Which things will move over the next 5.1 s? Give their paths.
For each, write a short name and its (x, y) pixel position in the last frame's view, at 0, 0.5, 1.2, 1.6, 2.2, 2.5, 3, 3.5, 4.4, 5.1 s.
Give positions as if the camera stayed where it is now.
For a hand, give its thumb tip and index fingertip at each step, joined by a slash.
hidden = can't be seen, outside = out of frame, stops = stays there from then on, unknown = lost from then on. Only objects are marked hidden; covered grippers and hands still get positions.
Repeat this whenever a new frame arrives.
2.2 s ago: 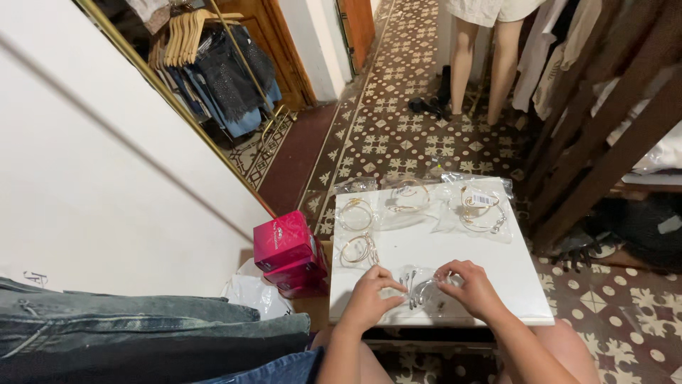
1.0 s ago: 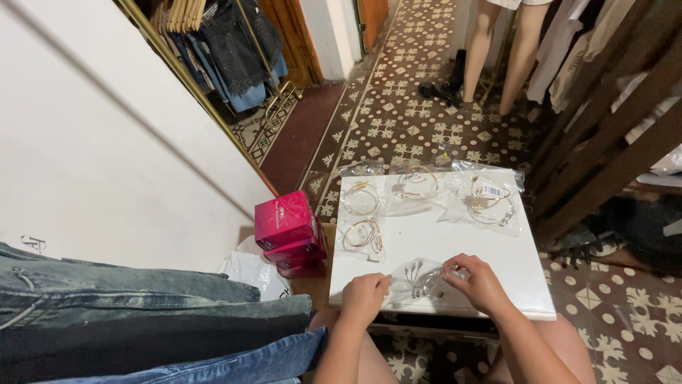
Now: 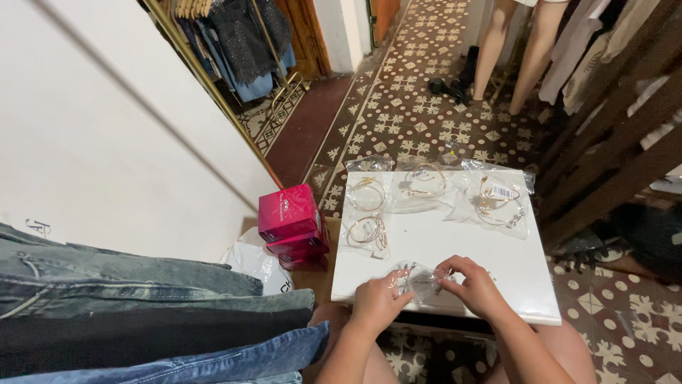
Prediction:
silver arm cuff: (413, 281) (412, 293) (393, 277) (385, 266) (397, 265) stops
clear plastic bag: (420, 282) (425, 293) (458, 281) (473, 258) (464, 258) (465, 261) stops
rose gold arm cuff: (367, 231) (367, 231) (367, 231) (367, 231) (367, 231) (367, 231) (367, 231) (367, 231) (366, 243) (382, 274)
clear plastic bag: (367, 233) (367, 233) (367, 233) (367, 233) (367, 233) (367, 233) (367, 233) (366, 232) (370, 244) (382, 266)
left hand: (412, 294)/(407, 272) (414, 306)/(414, 291) (382, 277)/(375, 282) (371, 266)/(367, 275) (383, 264)/(382, 271) (389, 261)/(391, 268) (388, 256)/(398, 260) (376, 244)/(363, 230) (369, 266)/(343, 236) (361, 243)/(368, 247)
right hand: (438, 281)/(439, 278) (434, 289)/(435, 286) (480, 284)/(483, 286) (506, 271)/(529, 262) (435, 262)/(448, 239) (445, 253)/(463, 235) (397, 279)/(400, 271) (408, 272)/(412, 261) (401, 241)/(413, 211) (411, 230)/(404, 226)

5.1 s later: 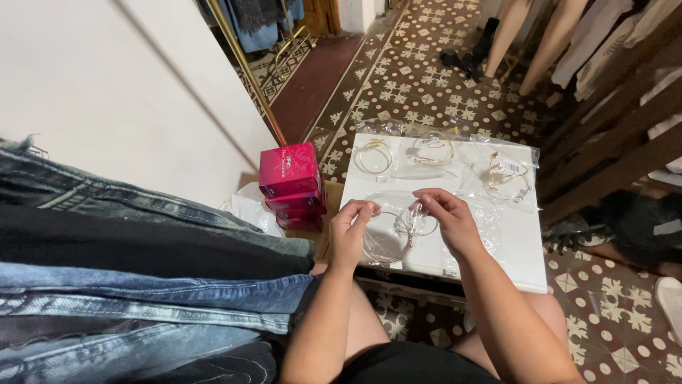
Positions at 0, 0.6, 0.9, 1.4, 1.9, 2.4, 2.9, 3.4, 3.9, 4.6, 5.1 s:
rose gold arm cuff: (387, 238) (391, 242) (388, 254) (381, 236) (377, 253) (375, 248) (375, 250) (376, 230) (385, 226) (396, 222) (446, 198)
clear plastic bag: (388, 229) (389, 240) (386, 249) (388, 228) (383, 242) (381, 239) (380, 240) (381, 225) (384, 233) (386, 222) (342, 216)
left hand: (372, 204)/(379, 209) (383, 213)/(387, 209) (384, 212)/(391, 214) (369, 206)/(377, 212) (366, 211)/(371, 216) (360, 209)/(364, 211) (354, 207)/(361, 211) (367, 209)/(373, 210) (388, 221)/(394, 218) (368, 215)/(380, 218) (338, 216)/(349, 219)
right hand: (422, 196)/(415, 192) (387, 215)/(388, 200) (391, 211)/(388, 208) (423, 197)/(417, 196) (416, 207)/(419, 212) (415, 218)/(422, 221) (422, 213)/(425, 212) (405, 224)/(404, 216) (407, 224)/(389, 233) (424, 219)/(422, 223) (462, 196)/(471, 206)

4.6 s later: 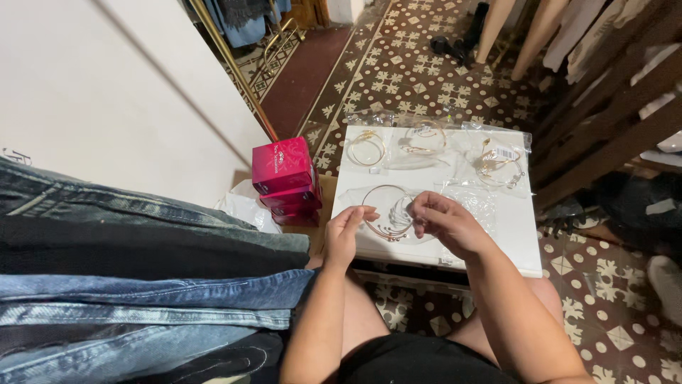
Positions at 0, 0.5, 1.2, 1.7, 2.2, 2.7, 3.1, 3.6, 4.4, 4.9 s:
silver arm cuff: (405, 212) (405, 212) (405, 212) (405, 212) (408, 226) (390, 215) stops
rose gold arm cuff: (388, 212) (439, 187) (405, 207) (379, 205) (369, 201) stops
clear plastic bag: (379, 213) (337, 209) (334, 210) (332, 209) (332, 210) (383, 218) (414, 226) (412, 218) (424, 229) (430, 224)
left hand: (361, 207)/(374, 209) (332, 209)/(343, 212) (327, 212)/(337, 216) (327, 212)/(337, 216) (325, 213)/(336, 216) (359, 214)/(366, 212) (370, 209)/(359, 200) (382, 187)/(370, 195) (369, 172)/(358, 146) (367, 172)/(369, 189)
right hand: (418, 208)/(416, 213) (455, 183)/(465, 193) (415, 199)/(418, 195) (406, 198)/(401, 190) (413, 246)/(413, 236) (400, 216)/(400, 209) (428, 213)/(427, 213) (433, 229)/(426, 223) (453, 217)/(448, 214) (464, 216)/(462, 212)

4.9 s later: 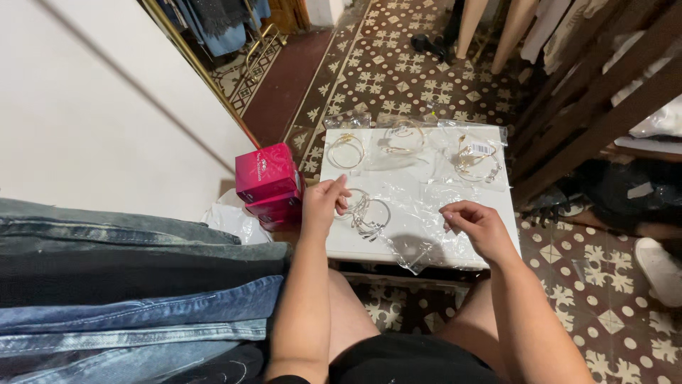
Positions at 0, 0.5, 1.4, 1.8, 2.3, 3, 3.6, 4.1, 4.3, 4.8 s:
clear plastic bag: (410, 224) (414, 210) (461, 215) (460, 195) (454, 200) (439, 215) stops
gold arm cuff: (404, 140) (404, 140) (404, 140) (404, 140) (404, 140) (398, 140) (388, 170) (360, 183) (345, 181) (364, 183)
clear plastic bag with barcode: (402, 146) (402, 146) (402, 146) (402, 146) (402, 146) (394, 146) (392, 183) (365, 194) (356, 189) (367, 194)
left hand: (345, 176)/(349, 193) (361, 183)/(369, 200) (464, 233)/(458, 207) (446, 239)/(444, 210) (442, 234)/(435, 209) (383, 226)/(382, 208) (365, 188)/(354, 168) (338, 195)/(336, 193) (324, 191)/(321, 187) (345, 195)/(339, 193)
right hand: (444, 215)/(442, 211) (426, 230)/(423, 235) (434, 263)/(424, 264) (432, 230)/(442, 202) (445, 230)/(465, 202) (425, 149)/(413, 128) (419, 185)/(418, 193) (424, 193)/(424, 192) (432, 199)/(428, 195) (426, 214)/(410, 208)

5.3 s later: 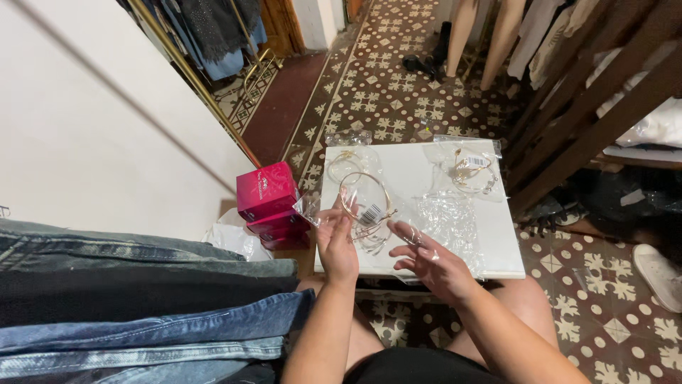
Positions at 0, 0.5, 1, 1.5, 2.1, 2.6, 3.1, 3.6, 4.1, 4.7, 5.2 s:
gold arm cuff: (365, 203) (379, 216) (428, 227) (410, 196) (382, 208) stops
clear plastic bag with barcode: (369, 213) (373, 225) (369, 207) (281, 189) (289, 195) (359, 210) (433, 233) (446, 233) (444, 231) (445, 234) (439, 231)
left hand: (345, 217)/(337, 216) (337, 218)/(339, 223) (336, 207)/(338, 211) (265, 215)/(270, 215) (275, 216)/(280, 216) (333, 207)/(328, 199) (384, 216)/(393, 229) (411, 259)/(421, 252) (439, 277)/(443, 295) (446, 268)/(429, 232) (456, 285)/(438, 235)
right hand: (420, 251)/(398, 225) (406, 231)/(411, 237) (428, 231)/(409, 239) (419, 196)/(419, 212) (389, 203)/(395, 204) (412, 205)/(409, 194) (478, 196)/(474, 194) (441, 219)/(443, 194) (418, 245)/(417, 217) (433, 229)/(431, 206) (462, 167)/(502, 161)

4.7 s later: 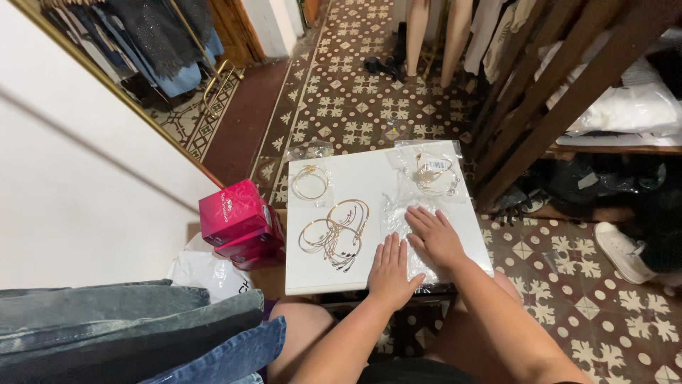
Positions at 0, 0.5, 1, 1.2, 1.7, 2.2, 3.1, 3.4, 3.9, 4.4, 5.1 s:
clear plastic bag with barcode: (420, 239) (412, 236) (418, 233) (419, 222) (422, 224) (424, 228) hidden hidden hidden hidden (434, 223)
gold spiral arm cuff: (434, 175) (431, 169) (448, 156) (496, 111) (442, 165) (445, 191) (433, 223) (425, 218) (409, 213) (403, 209) (389, 207)
clear plastic bag with barcode: (428, 170) (426, 163) (447, 147) (495, 107) (447, 152) (445, 184) (434, 216) (425, 211) (410, 214) (397, 205) (382, 209)
left hand: (424, 273)/(404, 238) (435, 290)/(413, 240) (439, 289)/(423, 243) (443, 274)/(426, 232) (435, 280)/(406, 239) (439, 252)/(412, 219) (405, 248)/(389, 228) (413, 240)/(388, 220) (408, 219)/(389, 208) (378, 201)/(376, 210) (322, 202)/(324, 186)
right hand: (408, 234)/(404, 211) (429, 169)/(468, 159) (450, 170)/(453, 161) (490, 135)/(502, 129) (450, 177)/(455, 172) (453, 197)/(462, 199) (440, 207)/(458, 193) (432, 209)/(449, 189) (433, 204)/(436, 187) (420, 208)/(425, 176) (421, 201)/(413, 193)

